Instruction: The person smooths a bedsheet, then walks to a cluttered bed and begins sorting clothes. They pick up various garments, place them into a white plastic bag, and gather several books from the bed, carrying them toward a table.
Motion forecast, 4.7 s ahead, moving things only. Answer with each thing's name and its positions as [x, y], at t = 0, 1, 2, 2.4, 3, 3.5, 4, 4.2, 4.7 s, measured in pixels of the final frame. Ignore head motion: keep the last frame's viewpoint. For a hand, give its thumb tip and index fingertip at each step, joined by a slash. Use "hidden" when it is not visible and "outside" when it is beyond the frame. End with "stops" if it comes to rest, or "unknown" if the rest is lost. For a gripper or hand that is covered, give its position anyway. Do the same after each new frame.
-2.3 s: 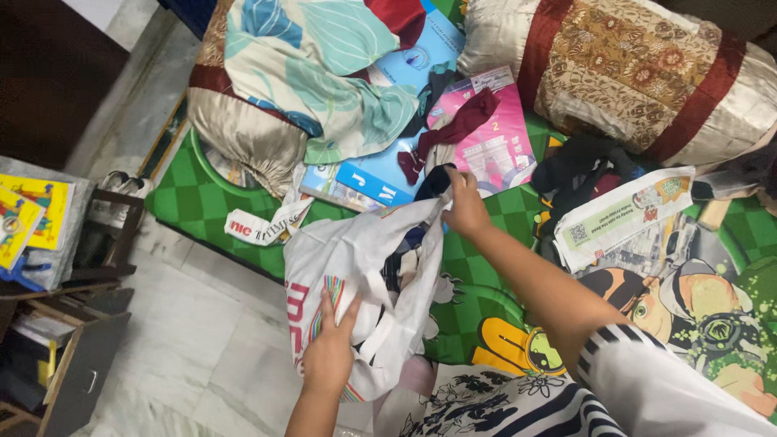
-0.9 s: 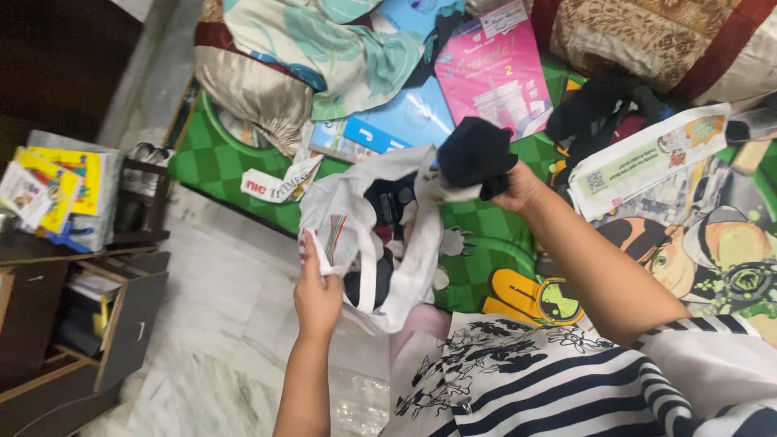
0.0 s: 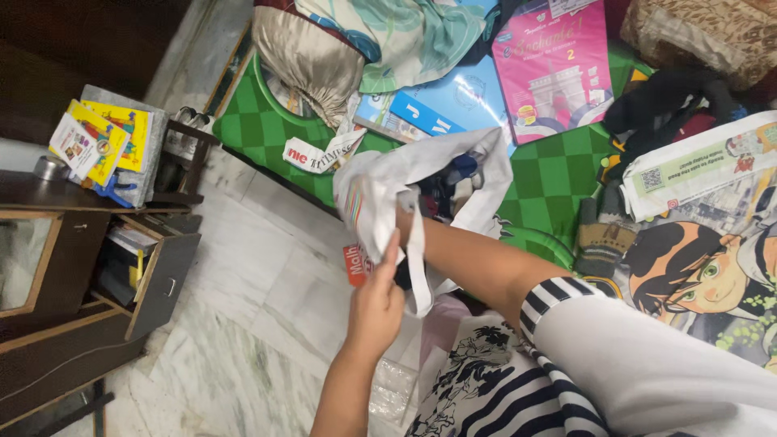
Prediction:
white bag with rainbow print: [419, 212] [414, 202] [417, 197] [423, 196] [434, 196] [418, 198] [413, 204] stops
bunch of dark and grey socks: [686, 109] [686, 109] [663, 129] [626, 158] [408, 221] [435, 195] stops
short black sock: [607, 200] [612, 184] [563, 218] [563, 218] [563, 218] [563, 218] [490, 199] [532, 224] [525, 241]
folded newspaper strip: [702, 164] [743, 156] [727, 219] stops
left hand: [388, 286]/[390, 233] [424, 229]/[437, 198] [434, 224]/[444, 201] [437, 221]/[448, 191] [388, 251]/[369, 197] [387, 284]/[389, 233] [395, 260]/[406, 220] [404, 256]/[417, 219] [407, 247]/[421, 211]
right hand: [357, 219]/[349, 213] [629, 184]/[641, 179] [638, 156]/[661, 132] [618, 171]/[638, 155] [429, 237]/[411, 201] [352, 238]/[349, 225] [519, 195]/[512, 176] [579, 189]/[579, 180] [580, 221]/[596, 186]

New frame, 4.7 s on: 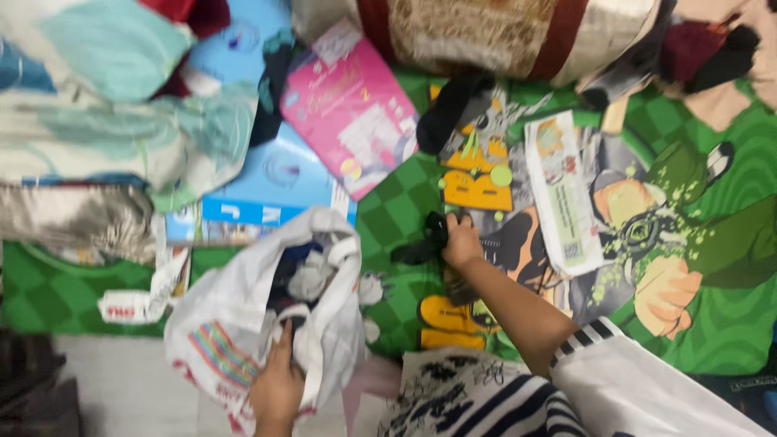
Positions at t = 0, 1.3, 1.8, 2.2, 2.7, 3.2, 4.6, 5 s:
white bag with rainbow print: [270, 313] [277, 314] [261, 349] [268, 362] [250, 347] [277, 332] [288, 313] [226, 328]
short black sock: [427, 240] [389, 244] [310, 333] hidden hidden hidden hidden hidden
long black sock: [447, 109] [407, 225] [249, 371] hidden hidden hidden hidden hidden
grey and tan knitted glove: [461, 282] [442, 282] [343, 352] [293, 386] hidden hidden hidden hidden
left hand: [288, 365]/[285, 321] [270, 386]/[245, 352] outside outside outside outside outside/[199, 432] outside
right hand: [445, 250]/[445, 211] [419, 260]/[410, 221] [309, 396]/[259, 394] [230, 404]/[199, 379] [209, 380]/[189, 357] [327, 321]/[311, 301] [263, 321]/[270, 307] [198, 305]/[192, 282]

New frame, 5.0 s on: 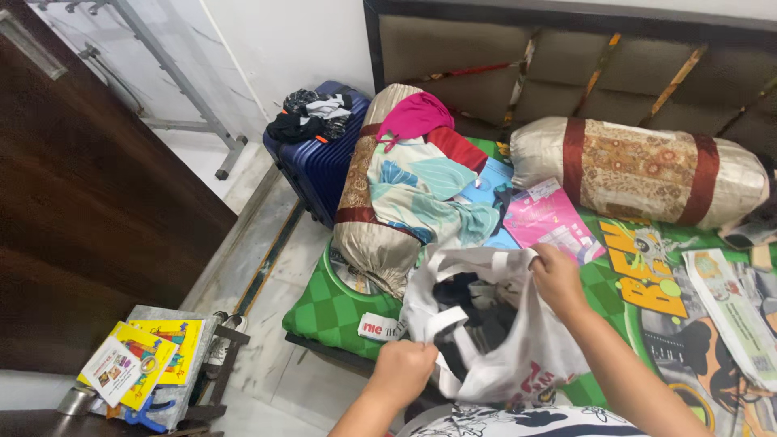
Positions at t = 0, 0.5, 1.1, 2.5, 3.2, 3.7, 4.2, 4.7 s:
white bag with rainbow print: [492, 322] [451, 302] [455, 302] [448, 303] stops
magenta garment: [415, 117] [415, 117] [415, 117] [415, 117] [415, 117] [415, 117] [410, 123] [386, 109]
left hand: [432, 363]/[427, 364] [406, 360]/[402, 361] [405, 370]/[418, 359] [149, 261]/[164, 253] [208, 181]/[226, 175] [197, 152]/[215, 146] [246, 122]/[261, 119] [317, 94]/[331, 62]
right hand: [537, 260]/[532, 250] [512, 267]/[506, 257] [462, 250]/[452, 243] [287, 221]/[286, 217] [278, 184]/[279, 180] [256, 143]/[257, 140] [358, 128]/[372, 121] [336, 102]/[339, 101]

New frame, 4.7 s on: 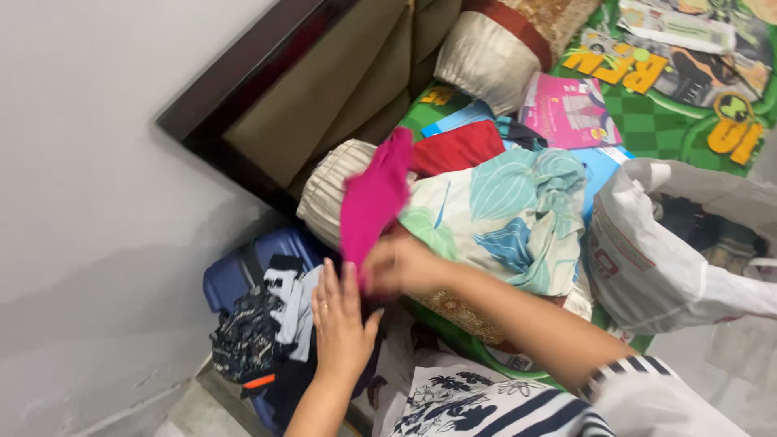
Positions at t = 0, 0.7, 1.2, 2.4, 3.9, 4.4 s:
magenta garment: [374, 204] [395, 286] [382, 308] [412, 421] outside outside
teal and white leaf-print cloth: [510, 218] [491, 218] [415, 267] outside outside outside
red garment: [456, 148] [456, 148] [454, 159] [456, 369] outside outside
left hand: [379, 314]/[350, 263] [383, 272]/[392, 227] [403, 266]/[404, 233] outside outside outside
right hand: [385, 281]/[380, 274] [496, 211]/[503, 196] [478, 156]/[492, 135] outside outside outside

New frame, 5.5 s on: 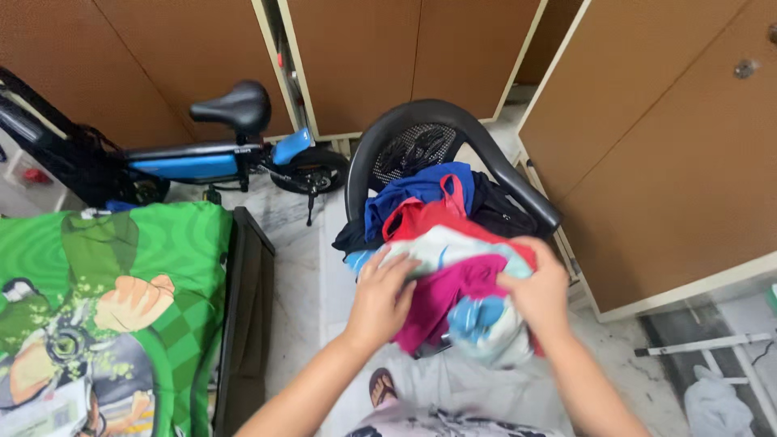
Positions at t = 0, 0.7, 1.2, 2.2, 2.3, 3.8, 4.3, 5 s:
white bag with rainbow print: outside outside outside outside outside outside outside [424, 269]
magenta garment: [447, 297] [400, 224] [400, 224] [400, 224] [400, 224] [400, 224] [400, 224] hidden
teal and white leaf-print cloth: [476, 291] [417, 200] [417, 200] [417, 200] [417, 200] [417, 200] [417, 200] hidden
red garment: [467, 228] [451, 202] [451, 202] [451, 202] [451, 202] [451, 202] [451, 202] hidden
left hand: [411, 286]/[417, 265] [378, 285]/[363, 254] [368, 416]/[318, 412] outside outside outside outside [364, 317]/[345, 347]
right hand: [498, 275]/[513, 244] [423, 246]/[411, 227] [368, 320]/[357, 320] outside outside outside outside [510, 184]/[509, 199]

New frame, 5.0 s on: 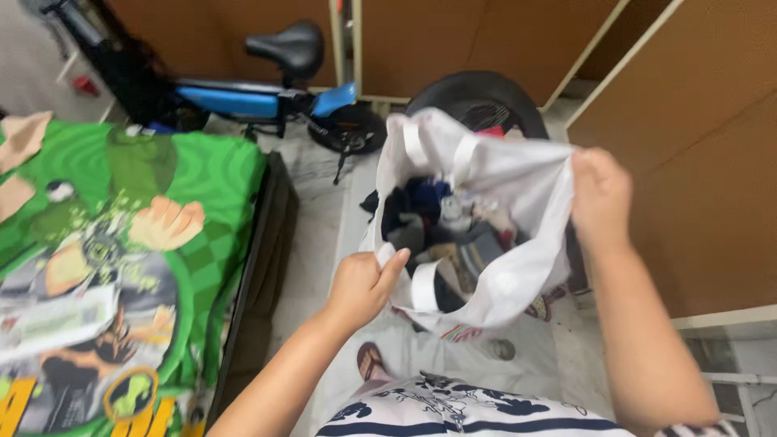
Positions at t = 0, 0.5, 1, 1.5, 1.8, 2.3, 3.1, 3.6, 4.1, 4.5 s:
white bag with rainbow print: [471, 225] [505, 146] [494, 178] [512, 181] [497, 184] hidden hidden hidden hidden hidden
left hand: [406, 258]/[380, 283] [479, 201]/[472, 231] [479, 234]/[468, 255] [419, 241]/[383, 241] [321, 360]/[291, 367] outside outside outside outside outside
right hand: [575, 157]/[568, 173] [566, 84]/[563, 85] [496, 160]/[500, 156] [462, 156]/[463, 141] [374, 233]/[364, 227] outside outside outside outside outside

